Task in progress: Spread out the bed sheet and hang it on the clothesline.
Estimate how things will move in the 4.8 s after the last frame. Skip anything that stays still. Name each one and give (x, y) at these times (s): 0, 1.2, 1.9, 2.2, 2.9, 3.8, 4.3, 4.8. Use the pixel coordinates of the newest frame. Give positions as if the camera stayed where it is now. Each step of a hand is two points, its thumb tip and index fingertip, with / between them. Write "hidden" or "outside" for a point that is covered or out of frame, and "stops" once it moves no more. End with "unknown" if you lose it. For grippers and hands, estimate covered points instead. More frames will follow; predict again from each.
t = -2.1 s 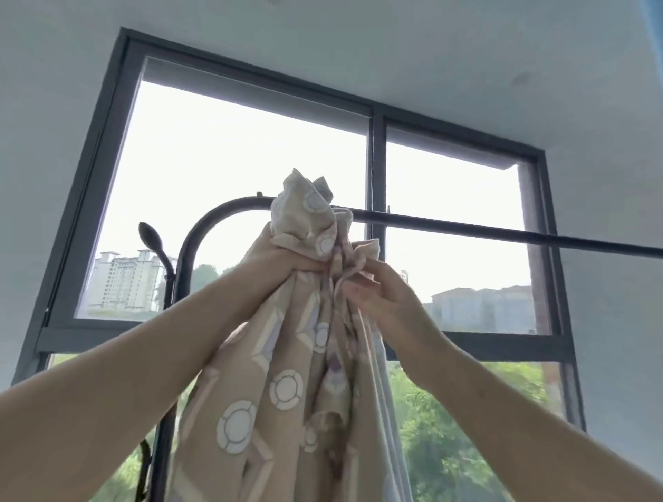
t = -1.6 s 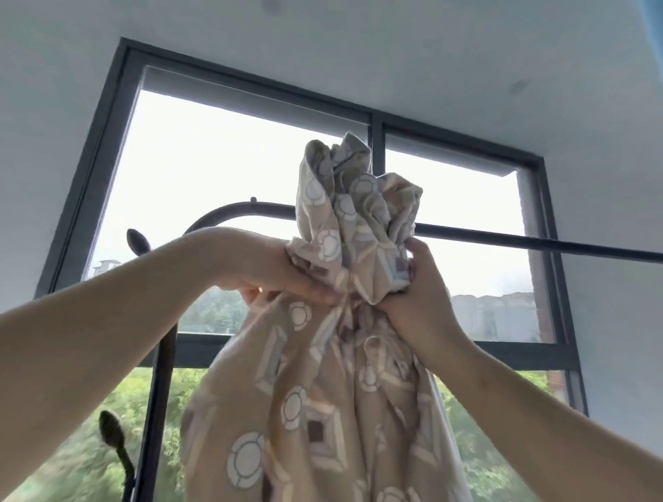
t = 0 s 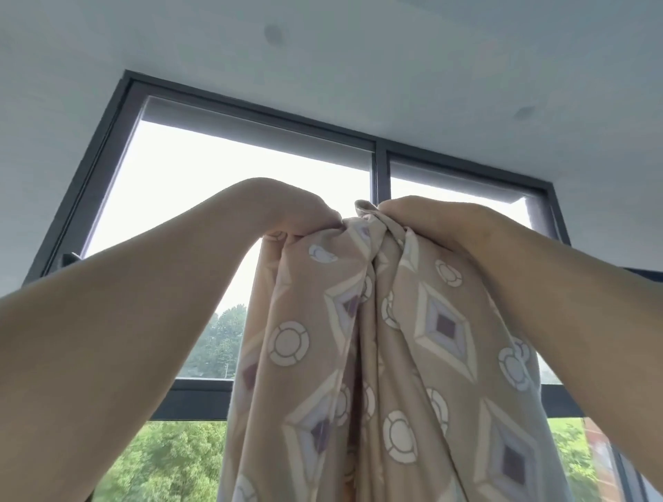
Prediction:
beige patterned bed sheet: (378, 367) (399, 421) (386, 473) (392, 478) (394, 442) (374, 309) (365, 358) (363, 405)
left hand: (340, 224)/(330, 237) (367, 219)/(347, 176) outside/(293, 432) outside (344, 355)/(350, 366) (317, 194)/(294, 193) (313, 224)/(311, 245) (326, 250)/(316, 223)
right hand: (370, 214)/(372, 229) (443, 302)/(441, 307) outside outside (445, 364)/(419, 358) (396, 153)/(388, 167) (394, 245)/(404, 260) (401, 265)/(417, 241)

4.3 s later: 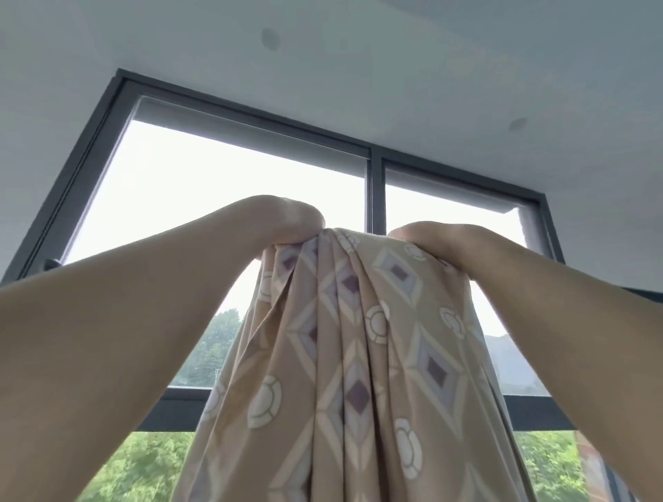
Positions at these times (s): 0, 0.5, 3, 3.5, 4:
beige patterned bed sheet: (354, 373) (351, 426) (342, 360) (323, 383) (303, 407)
left hand: (303, 229)/(300, 251) (316, 257)/(305, 228) (298, 198)/(289, 215) unknown
right hand: (387, 253)/(397, 269) (394, 275)/(411, 249) unknown

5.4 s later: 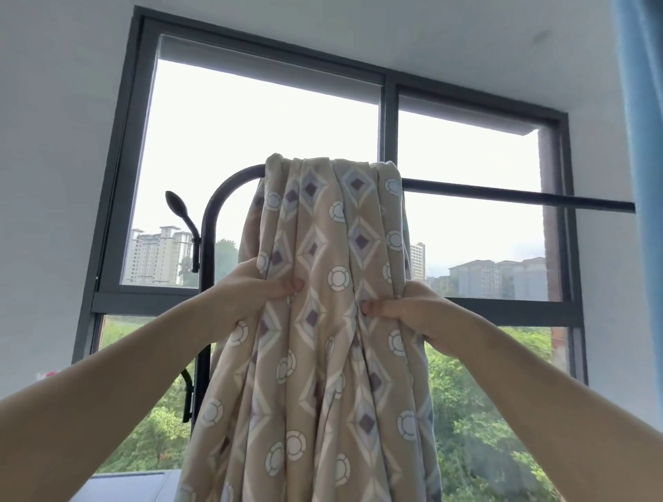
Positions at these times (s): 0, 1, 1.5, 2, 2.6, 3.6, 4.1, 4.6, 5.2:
beige patterned bed sheet: (321, 336) (320, 274) (320, 281) (320, 287) (309, 295) (341, 279) (351, 277) (344, 279) (343, 271)
left hand: (304, 285)/(305, 278) (305, 148)/(312, 153) unknown
right hand: (356, 308)/(355, 301) (371, 170)/(363, 165) unknown

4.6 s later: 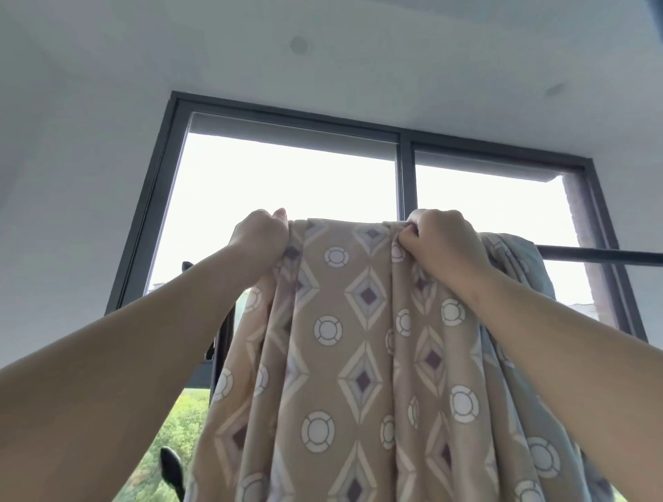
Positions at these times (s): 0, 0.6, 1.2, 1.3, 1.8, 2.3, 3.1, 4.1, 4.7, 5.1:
beige patterned bed sheet: (373, 362) (372, 354) (385, 355) (376, 353) (336, 354) (302, 357) (319, 356) (387, 361) (411, 356) (413, 355)
left hand: (277, 205)/(278, 230) (260, 204)/(260, 219) (261, 206)/(264, 218) (251, 202)/(254, 215) (139, 214)/(171, 212) (118, 246)/(129, 232) (241, 228)/(237, 247) (393, 223)/(389, 234) (393, 220)/(372, 243) (398, 215)/(377, 241)
right hand: (414, 227)/(415, 240) (355, 210)/(357, 232) (352, 207)/(350, 234) (337, 203)/(342, 235) (351, 211)/(354, 231) (325, 216)/(338, 242) (346, 214)/(343, 238) (433, 234)/(423, 232) (512, 231)/(507, 251) (485, 222)/(475, 242)

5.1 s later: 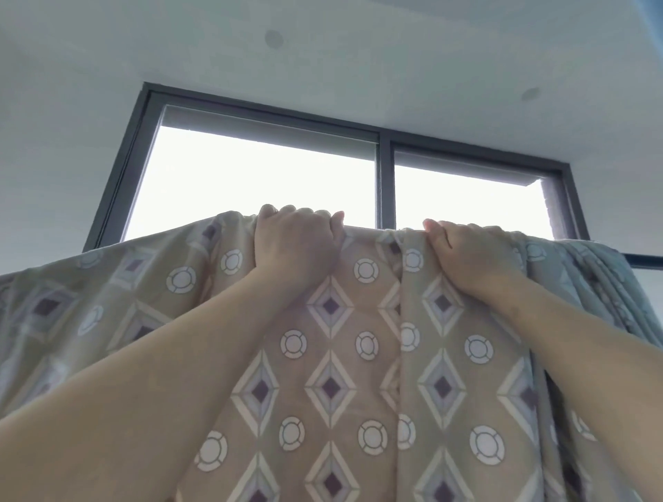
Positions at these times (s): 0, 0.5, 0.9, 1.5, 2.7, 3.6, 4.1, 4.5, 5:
beige patterned bed sheet: (352, 357) (393, 367) (414, 365) (460, 360) (503, 369) (604, 354) (587, 344) (596, 349) (599, 350)
left hand: (338, 207)/(321, 236) (398, 221)/(375, 237) (409, 209)/(387, 236) (485, 223)/(474, 241) (525, 249)/(503, 248) (620, 240)/(614, 256) (615, 234)/(614, 255) (609, 236)/(607, 260) unknown
right hand: (429, 216)/(425, 239) (446, 227)/(435, 248) (492, 221)/(483, 242) (562, 237)/(545, 234) outside/(659, 239) outside outside/(650, 249) outside unknown

